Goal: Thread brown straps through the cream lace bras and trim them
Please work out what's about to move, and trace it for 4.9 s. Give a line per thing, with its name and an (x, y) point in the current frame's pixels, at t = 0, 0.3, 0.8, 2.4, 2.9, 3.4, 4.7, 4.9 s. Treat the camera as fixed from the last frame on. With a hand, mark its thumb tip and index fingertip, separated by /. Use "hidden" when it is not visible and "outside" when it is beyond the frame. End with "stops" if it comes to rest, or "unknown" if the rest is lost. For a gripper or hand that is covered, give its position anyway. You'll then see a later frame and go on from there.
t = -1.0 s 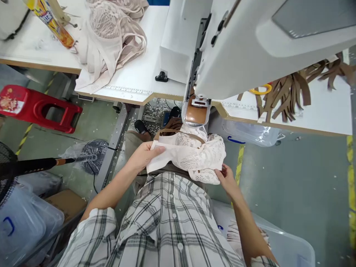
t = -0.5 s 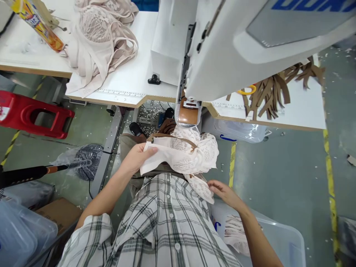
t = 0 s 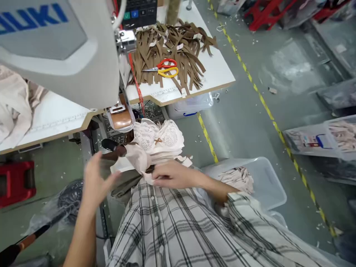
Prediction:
cream lace bra: (140, 162) (144, 180) (130, 168) (131, 157) (112, 158) (118, 159) (119, 156) (120, 154)
brown strap: (105, 156) (97, 160) (81, 169) hidden (116, 147) (126, 158) (133, 150) (137, 154)
left hand: (121, 173)/(111, 156) (135, 172)/(141, 174) (37, 159)/(38, 165) (139, 171)/(150, 171) (115, 155)/(118, 153) unknown
right hand: (153, 181)/(155, 182) (149, 187)/(146, 166) (149, 173)/(150, 175) (129, 139)/(130, 142) (122, 157)/(122, 157) (134, 164)/(129, 158) (137, 158)/(139, 162) (138, 158)/(140, 161)

